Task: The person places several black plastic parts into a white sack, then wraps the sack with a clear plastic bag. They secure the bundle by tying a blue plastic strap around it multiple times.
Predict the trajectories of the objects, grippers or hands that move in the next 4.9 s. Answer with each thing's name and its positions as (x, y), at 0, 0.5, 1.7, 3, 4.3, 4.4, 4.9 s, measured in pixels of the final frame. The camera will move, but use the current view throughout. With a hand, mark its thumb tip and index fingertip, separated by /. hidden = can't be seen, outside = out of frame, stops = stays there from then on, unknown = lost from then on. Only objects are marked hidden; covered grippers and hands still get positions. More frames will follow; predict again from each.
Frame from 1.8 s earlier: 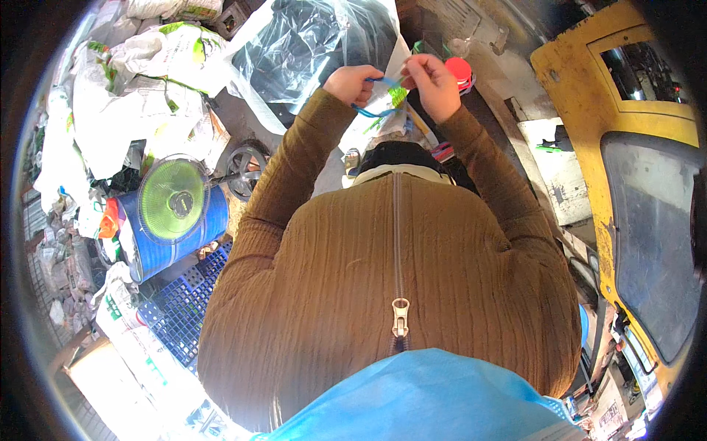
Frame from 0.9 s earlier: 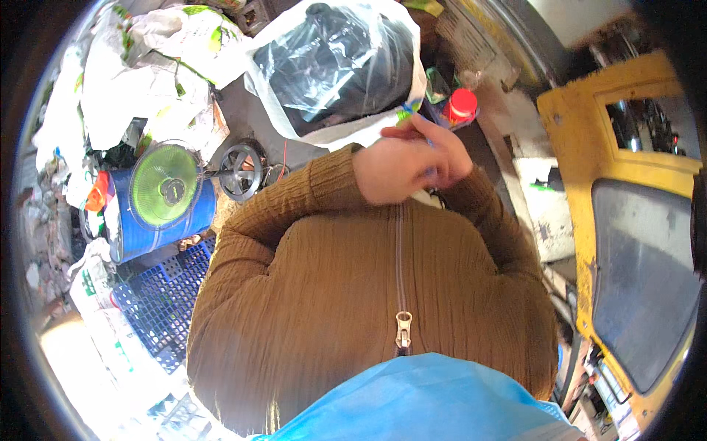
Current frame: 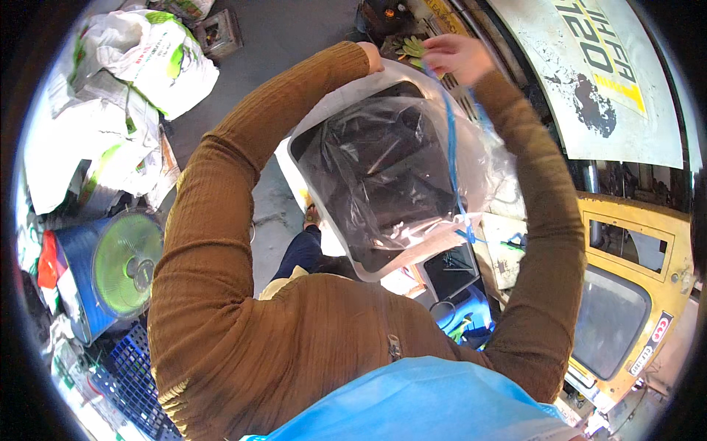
blue plastic strap: (452, 143) (439, 133) (525, 189) (392, 97) (397, 102) (393, 93) (384, 56)
white sack of black parts: (381, 171) (367, 173) (374, 171) (383, 158) (372, 159) (376, 157) (383, 165)
left hand: (380, 72)/(370, 68) (378, 76)/(383, 75) (423, 201)/(467, 168) (383, 85)/(375, 80) (385, 84)/(382, 90) (381, 74)/(374, 76) (360, 42)/(365, 45)
right hand: (427, 56)/(422, 48) (386, 76)/(383, 68) (593, 171)/(596, 173) (386, 87)/(392, 86) (392, 90)/(392, 86) (390, 82)/(389, 79) (385, 32)/(381, 39)

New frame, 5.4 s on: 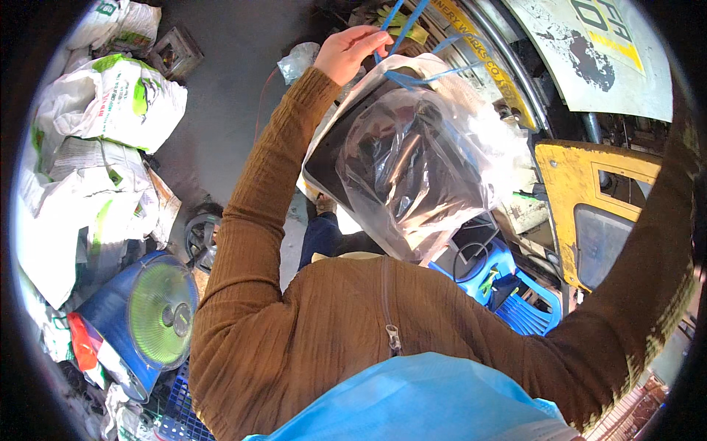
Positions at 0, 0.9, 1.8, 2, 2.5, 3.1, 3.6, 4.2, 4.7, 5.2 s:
blue plastic strap: (403, 33) (432, 32) (349, 40) (385, 42) (424, 77) (462, 96) (469, 103) (468, 109) (472, 114) (477, 123)
clear plastic bag: (418, 171) (418, 171) (418, 171) (418, 171) (429, 172) (444, 177) (426, 169) stops
left hand: (381, 35)/(389, 41) (411, 34)/(423, 37) (343, 23)/(346, 33) (366, 38)/(368, 48) (412, 81)/(416, 91) (462, 118)/(455, 121) (485, 148)/(482, 148) (490, 164)/(488, 162) (492, 164)/(490, 163) (494, 170)/(491, 172)
right hand: outside (638, 122)/(634, 116) (453, 143)/(446, 139) (439, 135)/(433, 133) (427, 131)/(426, 124) (429, 125)/(428, 120) (421, 125)/(425, 120) (418, 120)/(421, 122) (417, 118)/(421, 118) (413, 115)/(418, 113)

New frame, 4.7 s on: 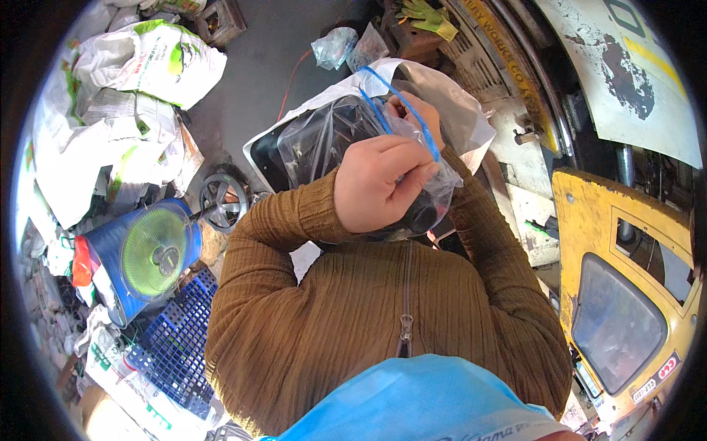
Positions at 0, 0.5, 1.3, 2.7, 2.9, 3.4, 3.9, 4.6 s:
blue plastic strap: (404, 105) (408, 115) (343, 61) (319, 79) (311, 80) (310, 76) (314, 73) (315, 73)
white sack of black parts: (373, 138) (374, 138) (374, 203) (347, 168) stops
left hand: (426, 170)/(422, 168) (428, 179)/(422, 179) (325, 45)/(338, 51) (290, 99)/(293, 88) (286, 99)/(290, 85) (282, 96)/(284, 88) stops
right hand: (388, 111)/(394, 112) (385, 108)/(391, 106) (354, 63)/(334, 30) (305, 88)/(309, 93) (298, 90)/(305, 94) (304, 85)/(307, 85) (305, 67)/(305, 80) (295, 89)/(299, 91)

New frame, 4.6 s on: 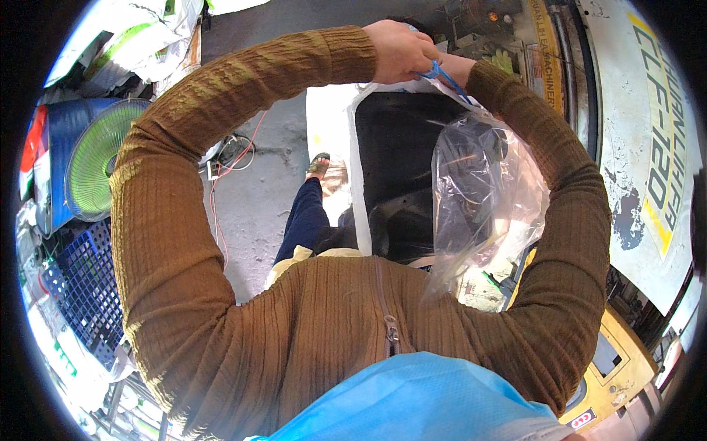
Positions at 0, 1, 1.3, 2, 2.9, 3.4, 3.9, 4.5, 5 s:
blue plastic strap: (440, 75) (434, 88) (433, 93) (431, 86) (445, 103) (550, 66) (522, 16) outside outside
left hand: (415, 76)/(424, 70) (394, 92)/(392, 89) (385, 96)/(389, 94) (431, 80)/(431, 72) (427, 66)/(414, 62) (430, 72)/(451, 70) (424, 44)/(441, 66) unknown
right hand: (398, 69)/(392, 72) (404, 40)/(390, 77) (407, 41)/(398, 86) (464, 105)/(455, 101) (441, 116)/(444, 109) unknown

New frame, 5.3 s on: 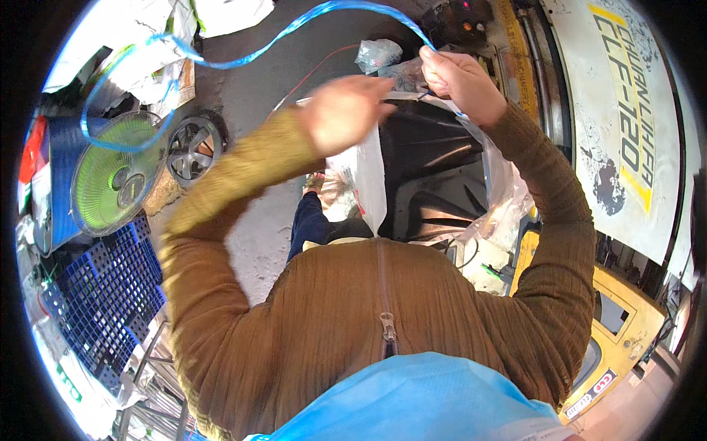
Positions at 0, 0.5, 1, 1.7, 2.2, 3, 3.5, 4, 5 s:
blue plastic strap: (298, 22) (380, 47) (443, 66) (464, 103) (467, 98) (461, 111) (473, 147) (463, 158) (442, 160)
clear plastic bag: (503, 193) (488, 178) (457, 183) (452, 179) (454, 163) (457, 162) (450, 150) stops
left hand: (376, 105)/(380, 80) (422, 73)/(425, 87) (449, 94)/(451, 109) (455, 125)/(451, 143) (450, 101)/(449, 117) (455, 80)/(451, 100) (457, 163)/(459, 167) (448, 169)/(443, 183) (448, 189)/(439, 195)
right hand: (427, 51)/(438, 80) (484, 152)/(491, 108) (458, 146)/(471, 123) (455, 142)/(466, 120) (440, 210)/(446, 177) (381, 219)/(387, 176) (381, 217)/(381, 178) (394, 238)/(403, 202) (396, 233)/(402, 209)

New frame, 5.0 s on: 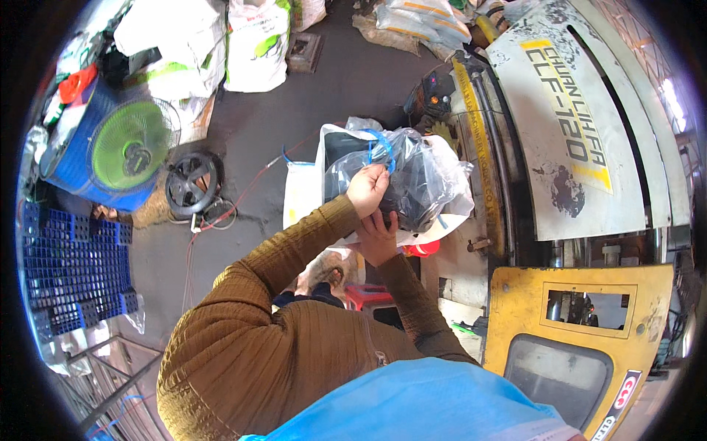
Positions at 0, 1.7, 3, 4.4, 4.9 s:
blue plastic strap: (379, 149) (473, 214) (400, 212) (407, 212) (408, 212)
white sack of black parts: (381, 190) (380, 204) (372, 217) stops
clear plastic bag: (403, 176) (394, 180) (402, 197) (404, 205) (408, 203)
right hand: (348, 246)/(353, 216) (526, 333)/(534, 324) (384, 243)/(381, 238) (372, 245)/(370, 240) (378, 259)/(372, 241)

